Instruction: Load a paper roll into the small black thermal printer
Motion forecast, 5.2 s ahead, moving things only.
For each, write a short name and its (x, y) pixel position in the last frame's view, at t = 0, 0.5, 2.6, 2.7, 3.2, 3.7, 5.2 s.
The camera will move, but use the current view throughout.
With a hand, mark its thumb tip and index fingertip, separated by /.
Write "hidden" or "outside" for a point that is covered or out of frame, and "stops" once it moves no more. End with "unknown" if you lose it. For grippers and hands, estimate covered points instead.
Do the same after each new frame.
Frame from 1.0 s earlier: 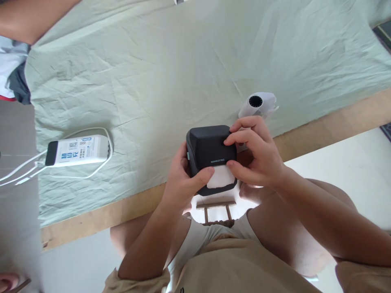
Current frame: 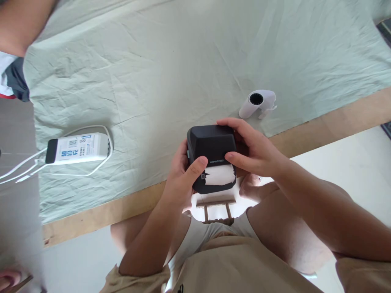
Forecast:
white paper roll with narrow core: (220, 175) (220, 175) (354, 49) (335, 62) (288, 84) stops
left hand: (206, 152)/(200, 139) (205, 150)/(200, 138) (195, 142)/(201, 146) stops
right hand: (221, 158)/(213, 125) (220, 158)/(211, 127) (340, 49)/(314, 62) (319, 62)/(336, 59) (273, 96)/(284, 74) (275, 104)/(273, 80) (248, 111)/(245, 89)

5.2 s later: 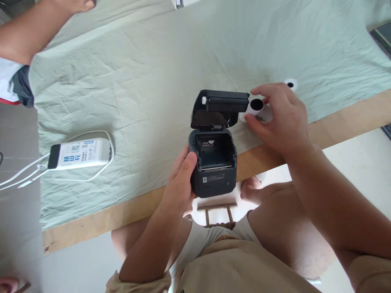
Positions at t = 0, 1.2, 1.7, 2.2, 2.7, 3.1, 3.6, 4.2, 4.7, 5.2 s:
white paper roll with wide black core: (252, 109) (249, 113) (248, 115) (247, 114) (247, 113) (248, 110) (219, 145) (215, 151) (216, 158) (214, 158)
left hand: (196, 146)/(204, 148) (196, 147)/(202, 147) (196, 146)/(203, 144) (195, 146)/(202, 144) (196, 146)/(203, 149) (196, 147)/(202, 146) (195, 144)/(198, 148) (196, 145)/(201, 149) (196, 146)/(201, 155) (220, 168)/(199, 145)
right hand: (248, 116)/(245, 94) (250, 122)/(244, 102) (249, 125)/(240, 109) (244, 123)/(241, 102) (247, 122)/(243, 100) (249, 117)/(246, 96) (220, 148)/(215, 147) (223, 145)/(206, 146) (237, 159)/(224, 175) (219, 192)/(211, 197)

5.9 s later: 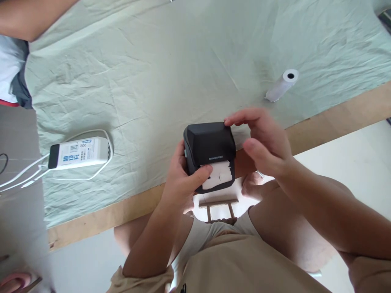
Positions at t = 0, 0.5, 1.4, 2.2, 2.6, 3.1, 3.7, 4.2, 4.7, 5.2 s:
white paper roll with wide black core: (217, 175) (217, 175) (217, 174) (217, 174) (217, 173) (215, 175) (212, 153) (280, 80) (269, 105) (254, 106)
left hand: (217, 163)/(198, 139) (209, 153)/(199, 141) (206, 153)/(200, 137) (205, 152)/(200, 139) (186, 137)/(197, 142) (193, 140)/(196, 148) (189, 138)/(197, 147) (187, 139)/(197, 146) stops
right hand: (240, 142)/(227, 126) (218, 154)/(213, 124) (218, 153)/(213, 127) (218, 154)/(211, 128) (219, 152)/(211, 127) (216, 164)/(217, 130) (220, 138)/(221, 146) (271, 100)/(271, 70) (243, 103)/(257, 113) (243, 114)/(250, 97)

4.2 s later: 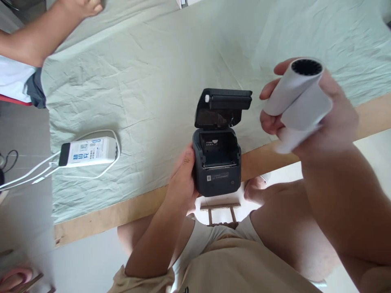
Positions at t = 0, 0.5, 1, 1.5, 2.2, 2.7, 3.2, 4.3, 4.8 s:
white paper roll with narrow core: (291, 91) (291, 91) (291, 91) (291, 91) (285, 91) (224, 148) (219, 156) (217, 156) (216, 156)
white paper roll with wide black core: (293, 88) (278, 111) (262, 110) (254, 113) stops
left hand: (194, 141)/(204, 149) (191, 142)/(205, 147) (192, 141)/(205, 148) (192, 140)/(208, 144) (197, 142)/(208, 143) (204, 147)/(205, 141) (205, 147)/(206, 142) (223, 167)/(209, 145) (223, 171)/(207, 143)
right hand: (282, 106)/(281, 76) (251, 108)/(265, 117) (250, 117)/(258, 102) (256, 120)/(255, 98) (283, 101)/(285, 70) (222, 146)/(218, 148) (229, 162)/(234, 174) (223, 191)/(219, 183) (222, 190)/(219, 185)

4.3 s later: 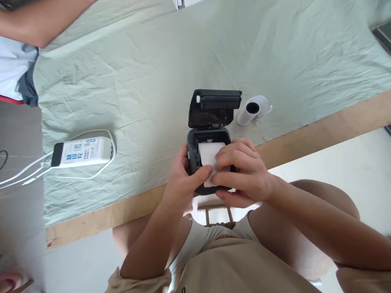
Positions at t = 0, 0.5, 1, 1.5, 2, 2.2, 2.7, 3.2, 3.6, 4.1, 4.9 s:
white paper roll with narrow core: (211, 155) (211, 156) (211, 155) (211, 155) (214, 159) (214, 160) (219, 177) (218, 176) (218, 176) (217, 177) (215, 157)
left hand: (218, 166)/(204, 145) (218, 170)/(202, 143) (217, 170)/(202, 143) (218, 169)/(202, 143) (218, 168)/(200, 141) (218, 169)/(199, 141) (223, 173)/(198, 140) (207, 153)/(200, 139) (207, 154)/(199, 138) (182, 141)/(196, 148) (189, 140)/(199, 147)
right hand: (217, 189)/(214, 183) (217, 189)/(214, 184) (218, 189)/(214, 183) (217, 188)/(214, 183) (228, 170)/(225, 166) (232, 137)/(236, 106) (222, 162)/(216, 134) (218, 160)/(211, 132) (217, 159)/(209, 133) (222, 162)/(211, 133) (221, 135)/(218, 142)

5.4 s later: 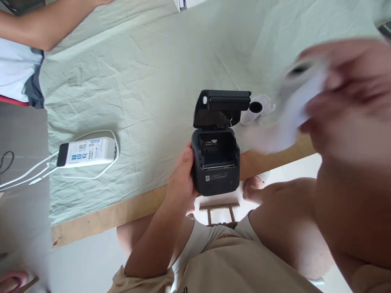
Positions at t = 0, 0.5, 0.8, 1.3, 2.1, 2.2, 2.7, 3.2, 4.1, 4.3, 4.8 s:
white paper roll with narrow core: (298, 94) (304, 88) (291, 90) stops
white paper roll with wide black core: (251, 112) (251, 112) (251, 112) (271, 99) (216, 156) (214, 155) (218, 162) (224, 181) (223, 179) (223, 178) (221, 170)
left hand: (192, 143)/(202, 147) (191, 140)/(203, 148) (192, 140)/(206, 145) (190, 140)/(207, 141) (206, 152)/(205, 143) (213, 157)/(205, 142) (221, 166)/(202, 141) (216, 164)/(207, 141) (191, 142)/(202, 149) (191, 140)/(203, 144) (193, 138)/(200, 151)
right hand: (268, 111)/(253, 80) (259, 112)/(259, 80) (265, 107)/(269, 73) (257, 113)/(270, 89) (222, 165)/(225, 175) (219, 182)/(224, 181) (250, 145)/(254, 104) (224, 163)/(216, 129) (223, 160)/(215, 129) (223, 162)/(215, 129) (227, 146)/(228, 131)

